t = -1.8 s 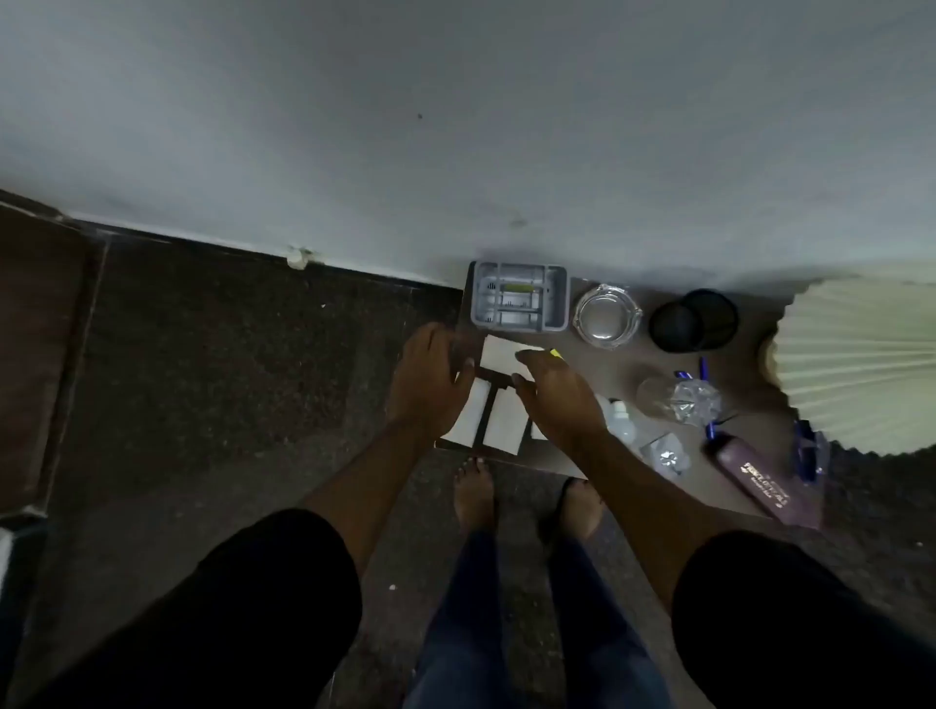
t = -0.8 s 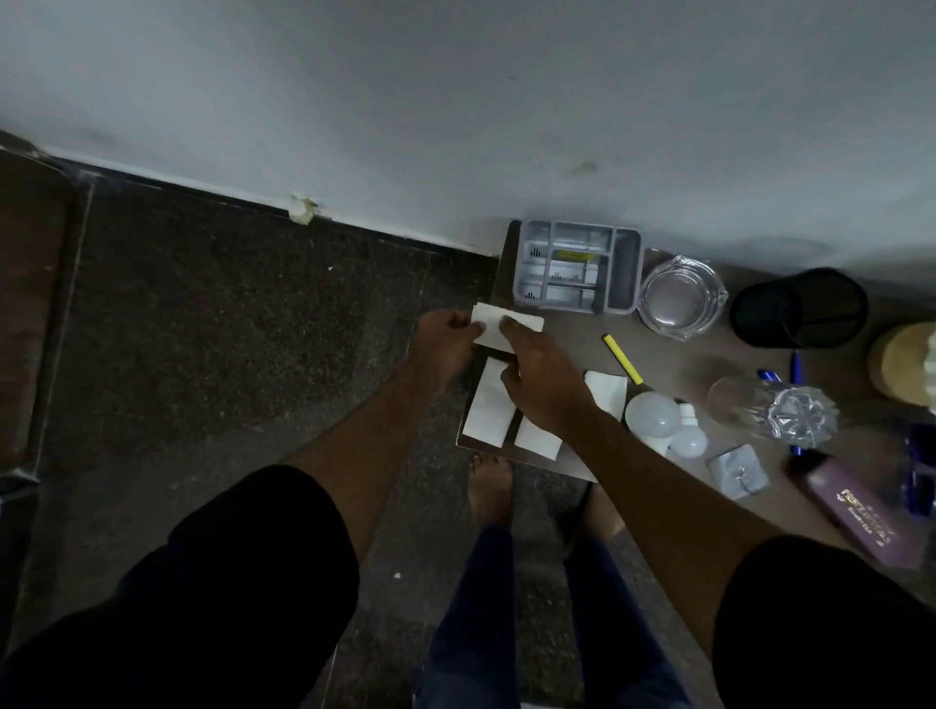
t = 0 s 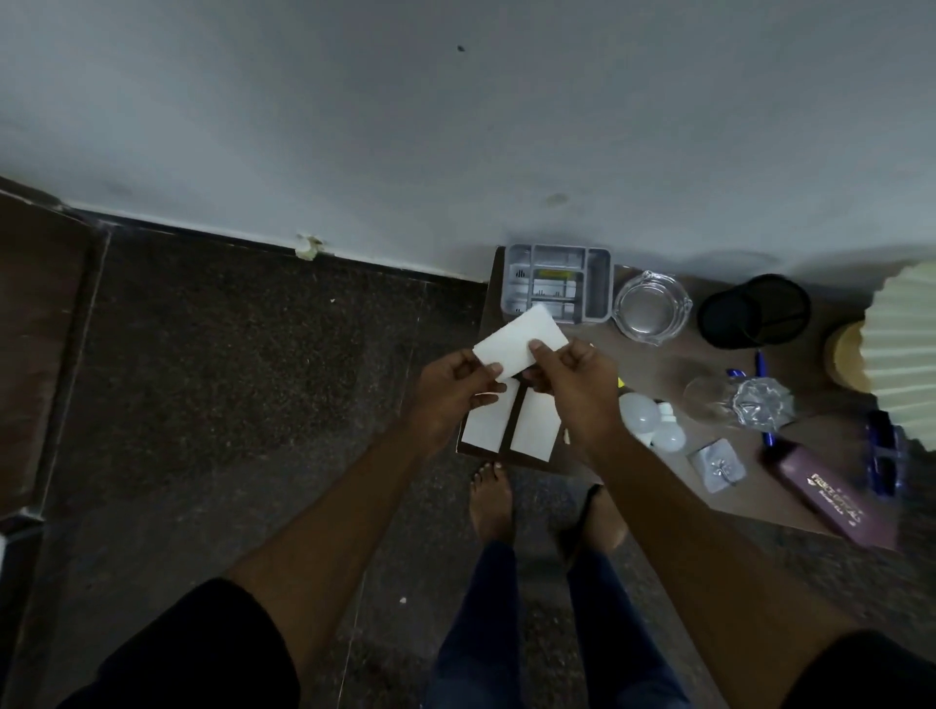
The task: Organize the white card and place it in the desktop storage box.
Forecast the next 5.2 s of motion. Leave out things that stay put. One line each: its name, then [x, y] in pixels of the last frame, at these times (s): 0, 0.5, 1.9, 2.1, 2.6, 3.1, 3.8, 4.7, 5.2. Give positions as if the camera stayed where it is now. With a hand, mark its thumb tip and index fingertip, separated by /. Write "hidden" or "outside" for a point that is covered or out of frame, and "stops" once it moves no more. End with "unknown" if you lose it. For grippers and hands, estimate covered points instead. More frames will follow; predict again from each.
folded white paper: [521, 342] [557, 283] [560, 242] [558, 248] stops
left hand: [497, 369]/[495, 360] [558, 285]/[548, 268] [558, 244]/[552, 239] [556, 251]/[549, 241] [554, 250]/[549, 239] [549, 250]/[554, 244] [548, 250]/[551, 236] [491, 348]/[489, 340] [476, 395]/[464, 384]
right hand: [536, 347]/[541, 361] [572, 278]/[581, 281] [578, 246]/[578, 240] [579, 250]/[583, 249] [579, 256]/[583, 252] [571, 256]/[575, 250] [575, 259]/[580, 242] [531, 353]/[536, 345] [493, 405]/[502, 378]

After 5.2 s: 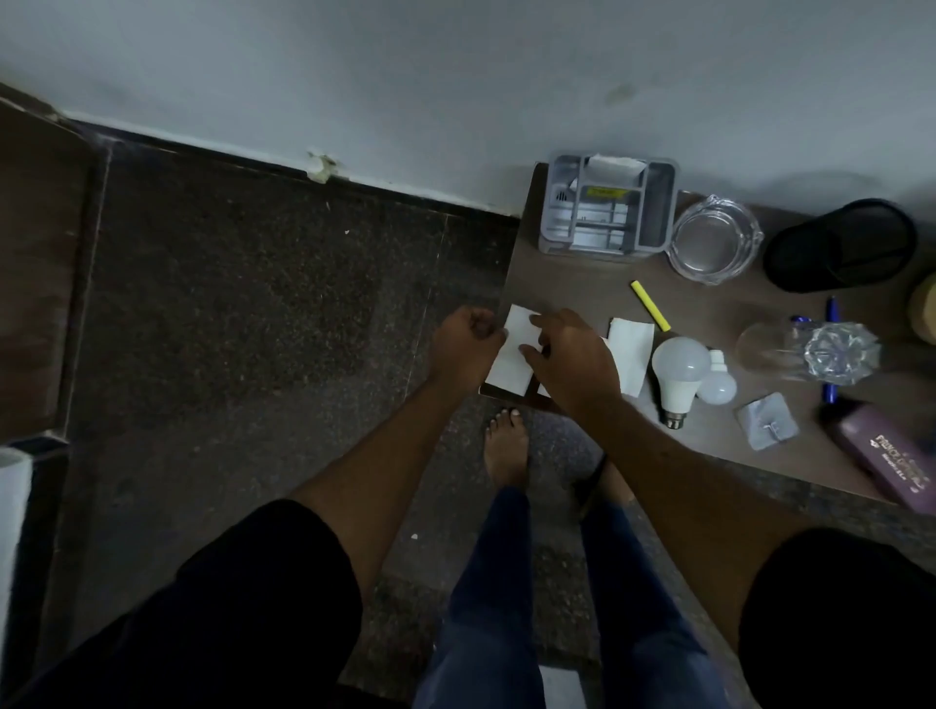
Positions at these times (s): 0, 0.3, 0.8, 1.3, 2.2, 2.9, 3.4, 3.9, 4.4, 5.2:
folded white paper: [515, 351] [514, 351] [501, 340] [509, 325] [643, 260] [719, 144] [682, 154] [683, 169] [674, 180] [672, 192]
left hand: [504, 332]/[491, 321] [502, 330]/[491, 322] [490, 324]/[484, 327] [490, 312]/[487, 310] [633, 238]/[627, 227] [654, 190]/[681, 140] [644, 200]/[667, 164] [642, 217]/[667, 176] [642, 227]/[666, 187] [651, 232]/[669, 191]
right hand: [523, 344]/[534, 315] [522, 341]/[529, 313] [504, 331]/[512, 301] [522, 331]/[541, 300] [662, 249]/[658, 243] [697, 188]/[713, 151] [687, 207]/[702, 158] [672, 210]/[683, 171] [672, 229]/[683, 176] [670, 231]/[698, 177]

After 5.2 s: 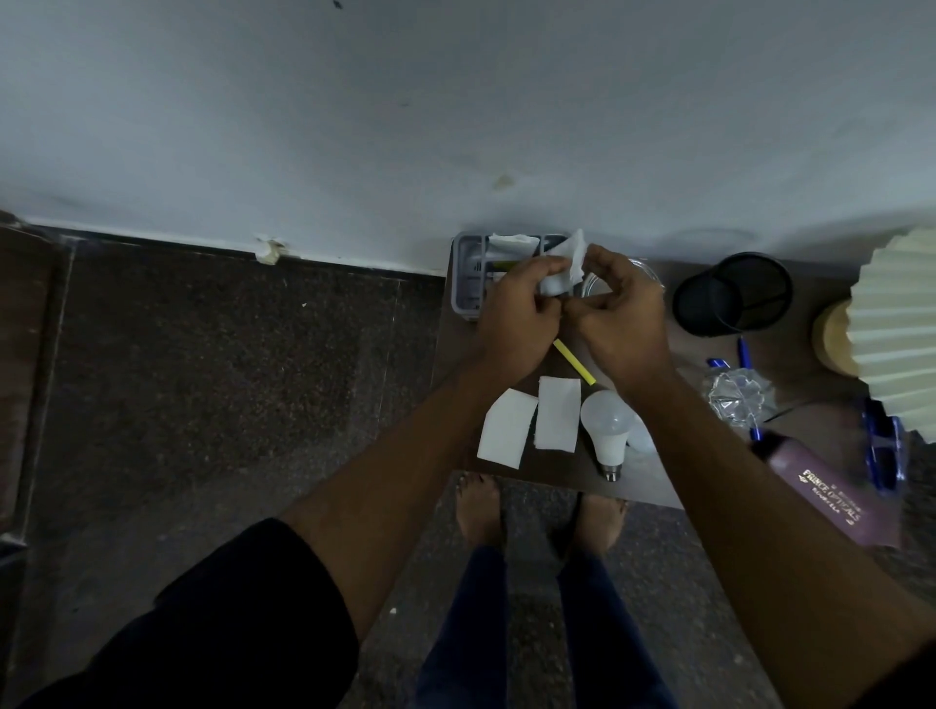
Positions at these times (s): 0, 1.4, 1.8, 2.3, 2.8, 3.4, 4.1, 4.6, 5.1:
folded white paper: [506, 427] [506, 425] [480, 406] [444, 395] [439, 394] [482, 388] [529, 387] [531, 384] [521, 367]
left hand: [549, 301]/[560, 262] [442, 404]/[442, 387] [430, 394]/[430, 380] [428, 384]/[425, 379] [421, 385]/[420, 380] [474, 374]/[475, 364] [514, 343]/[521, 346] [507, 345]/[517, 342] [499, 348]/[501, 341]
right hand: [563, 300]/[581, 250] [509, 429]/[519, 395] [481, 409]/[487, 376] [440, 397]/[442, 363] [459, 385]/[466, 364] [491, 388]/[491, 360] [542, 370]/[541, 383] [545, 362]/[539, 370] [535, 347]/[532, 353]

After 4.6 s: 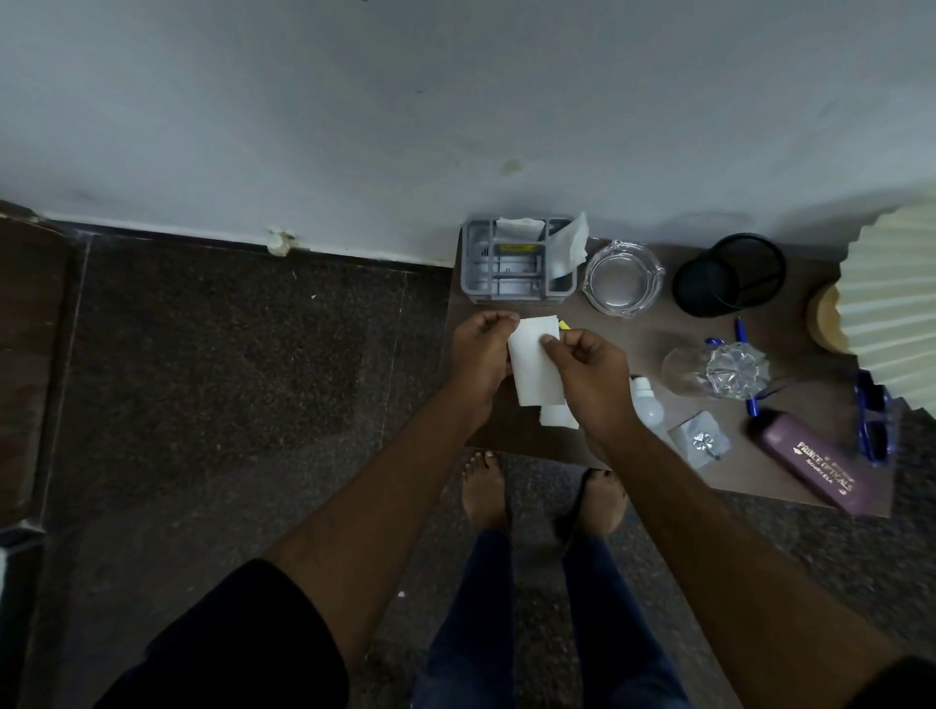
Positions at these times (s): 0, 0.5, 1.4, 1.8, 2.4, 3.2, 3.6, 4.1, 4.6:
folded white paper: [537, 361] [527, 345] [522, 232] [522, 235] [522, 251] stops
folded white paper: [557, 415] [557, 415] [557, 415] [557, 415] [557, 415] [557, 415] [557, 415] [547, 384] [467, 375]
left hand: [514, 323]/[523, 320] [507, 326]/[508, 320] [501, 216]/[503, 207] [502, 223]/[505, 210] [505, 245]/[505, 233] [500, 264]/[498, 249] [520, 387]/[523, 375] [519, 385]/[521, 374] [446, 370]/[439, 359]
right hand: [550, 338]/[545, 346] [541, 324]/[538, 330] [544, 219]/[545, 212] [545, 221]/[543, 212] [536, 242]/[533, 235] [552, 248]/[554, 231] [552, 386]/[557, 358] [535, 421]/[549, 378] [471, 404]/[472, 361]

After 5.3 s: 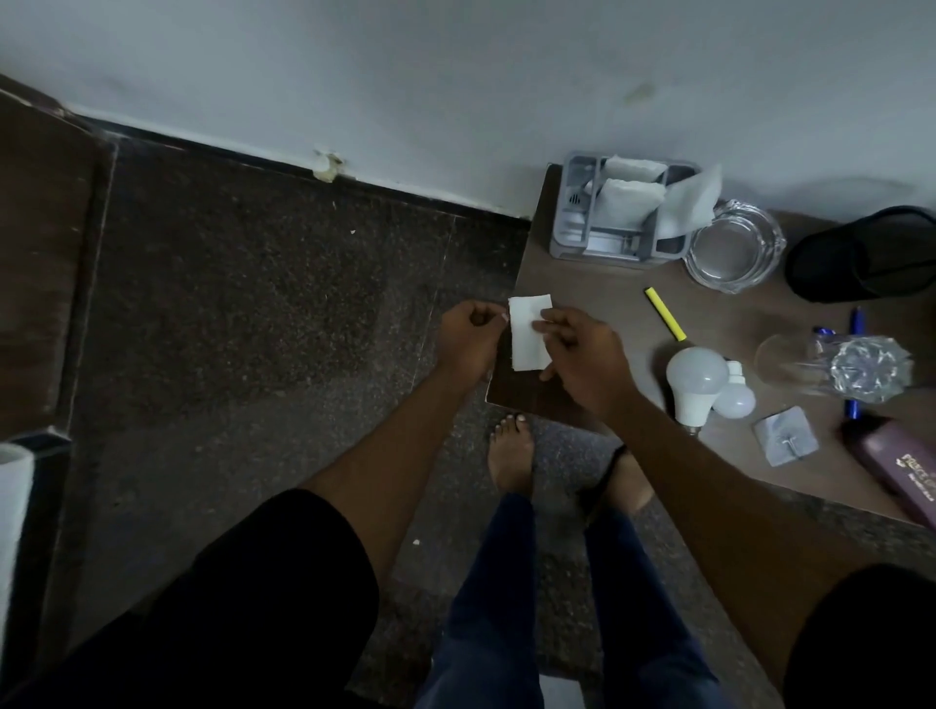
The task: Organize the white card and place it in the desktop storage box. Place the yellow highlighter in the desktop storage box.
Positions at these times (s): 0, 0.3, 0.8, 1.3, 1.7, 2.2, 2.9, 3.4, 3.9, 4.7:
folded white paper: [531, 332] [517, 331] [526, 326] [571, 296] [607, 220] [589, 182] [575, 195] [572, 204] stops
left hand: [500, 321]/[502, 317] [507, 321]/[500, 318] [512, 317]/[507, 315] [533, 286]/[535, 274] [578, 261]/[579, 223] [564, 218]/[564, 175] [553, 228]/[559, 185] [541, 240]/[544, 202] [592, 309]/[597, 295] [658, 322]/[652, 294]
right hand: [550, 337]/[544, 318] [539, 334]/[533, 313] [539, 332]/[549, 308] [590, 300]/[590, 311] [602, 261]/[606, 246] [585, 250]/[597, 180] [573, 238]/[580, 184] [583, 251]/[581, 206] [633, 295]/[634, 282] [672, 320]/[671, 316]

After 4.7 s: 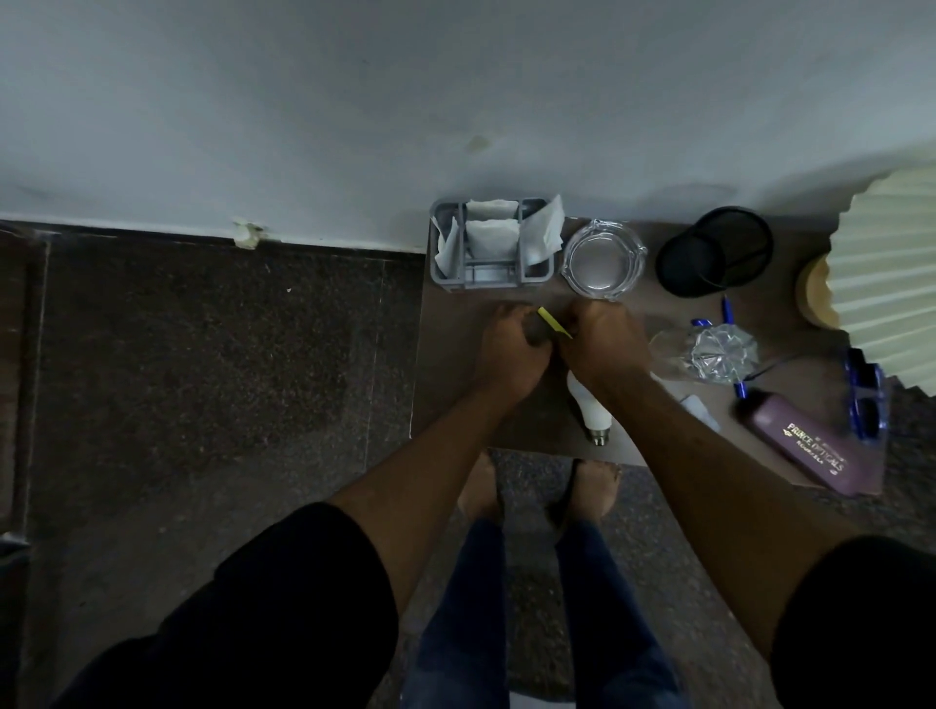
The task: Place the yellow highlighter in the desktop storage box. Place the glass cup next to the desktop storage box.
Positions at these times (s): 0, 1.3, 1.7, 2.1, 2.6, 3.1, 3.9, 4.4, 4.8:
yellow highlighter: [554, 323] [505, 286] [498, 266] [496, 266] [495, 261] [508, 268] stops
left hand: [547, 339]/[540, 314] [475, 316]/[482, 304] [479, 326]/[484, 315] [479, 359]/[487, 349] [485, 340]/[495, 332] [504, 342]/[511, 332] [557, 382]/[554, 381] [600, 374]/[598, 386] [643, 358]/[658, 350]
right hand: [562, 335]/[561, 330] [507, 289]/[510, 282] [498, 267]/[500, 251] [499, 267]/[499, 241] [502, 261]/[505, 237] [541, 280]/[542, 282] [606, 367]/[607, 365] [660, 388]/[664, 395] [765, 386]/[778, 381]

